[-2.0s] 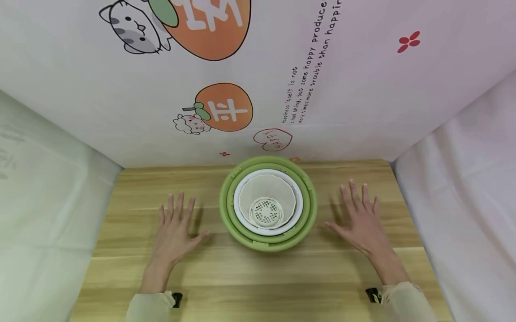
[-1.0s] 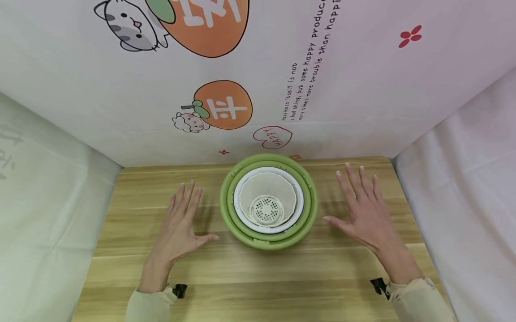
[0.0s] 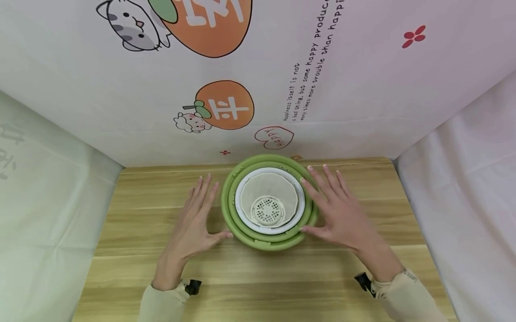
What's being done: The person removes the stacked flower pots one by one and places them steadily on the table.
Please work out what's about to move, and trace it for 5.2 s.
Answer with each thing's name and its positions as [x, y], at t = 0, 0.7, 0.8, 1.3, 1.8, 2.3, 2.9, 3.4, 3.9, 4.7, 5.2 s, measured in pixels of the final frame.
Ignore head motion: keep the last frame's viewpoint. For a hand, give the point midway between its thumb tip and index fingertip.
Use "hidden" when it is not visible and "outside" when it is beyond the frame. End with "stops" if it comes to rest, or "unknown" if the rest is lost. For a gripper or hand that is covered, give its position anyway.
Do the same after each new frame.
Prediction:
small cream flower pot: [269, 200] [269, 200] [269, 200] [269, 200] [269, 200] [268, 191] [268, 190] [267, 187] [268, 183] [273, 174] [278, 163]
right hand: [307, 204] [286, 215] [287, 215] [284, 214] [287, 220] [289, 221] [287, 215] [285, 213] [285, 207] [289, 199] [296, 190]

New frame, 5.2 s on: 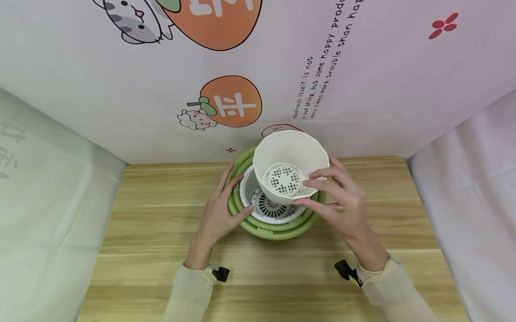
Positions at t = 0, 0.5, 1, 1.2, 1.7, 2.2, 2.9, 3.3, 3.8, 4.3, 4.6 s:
small cream flower pot: [290, 167] [300, 163] [317, 158] [320, 157] [331, 155] [351, 152] [373, 156] [378, 157] [381, 158] stops
right hand: [307, 195] [316, 190] [333, 187] [335, 186] [344, 181] [363, 178] [382, 178] [387, 179] stops

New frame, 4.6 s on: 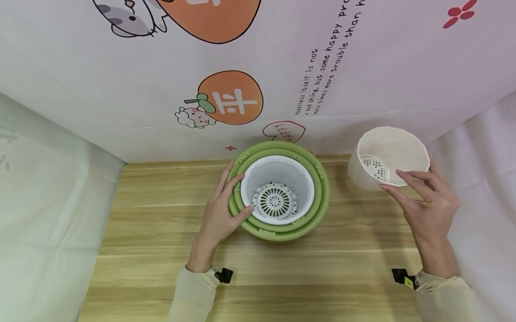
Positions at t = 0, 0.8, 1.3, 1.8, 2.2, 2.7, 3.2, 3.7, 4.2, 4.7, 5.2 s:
small cream flower pot: [389, 159] [388, 164] [388, 166] [388, 168] [388, 168] [384, 171] stops
right hand: [397, 177] [397, 179] [396, 182] [397, 183] [396, 183] [393, 186] [394, 188] [394, 187] [393, 182] [395, 181] [388, 177]

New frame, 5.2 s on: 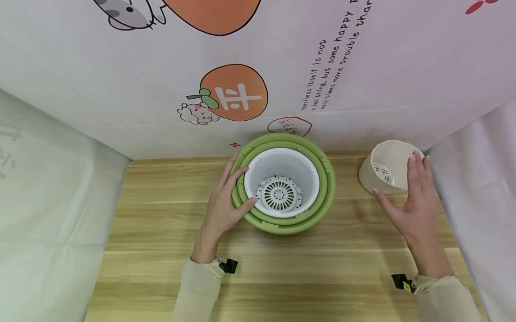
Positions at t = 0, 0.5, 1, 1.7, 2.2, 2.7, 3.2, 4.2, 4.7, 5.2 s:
right hand: [399, 175] [390, 175] [365, 179] [340, 184] [327, 188] [316, 191] [307, 194] [306, 206] stops

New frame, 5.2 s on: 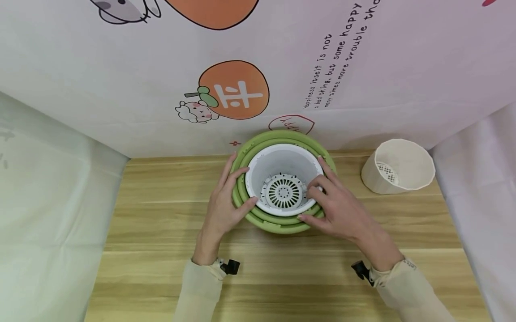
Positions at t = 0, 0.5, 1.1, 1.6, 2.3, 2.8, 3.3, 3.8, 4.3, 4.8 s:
white plastic flower pot: [285, 180] [286, 181] [287, 183] [289, 181] [290, 179] [291, 177] [291, 175] [294, 173] [297, 167] [298, 163]
right hand: [309, 210] [311, 211] [312, 217] [312, 215] [312, 214] [311, 210] [313, 210] [317, 207] [321, 200] [324, 198]

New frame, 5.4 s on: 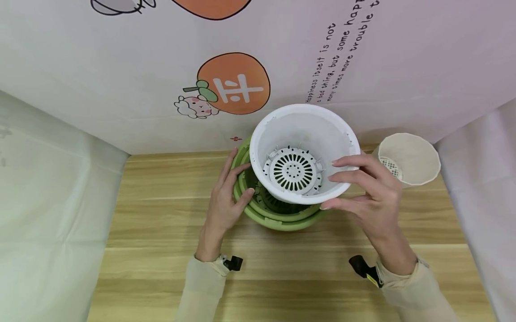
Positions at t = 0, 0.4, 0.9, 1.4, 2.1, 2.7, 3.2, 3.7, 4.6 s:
white plastic flower pot: [304, 155] [313, 148] [326, 145] [353, 143] [383, 140] [405, 138] [414, 138] [411, 144] [398, 159]
right hand: [334, 194] [347, 190] [359, 188] [383, 188] [409, 186] [425, 188] [433, 186] [430, 186] [419, 191]

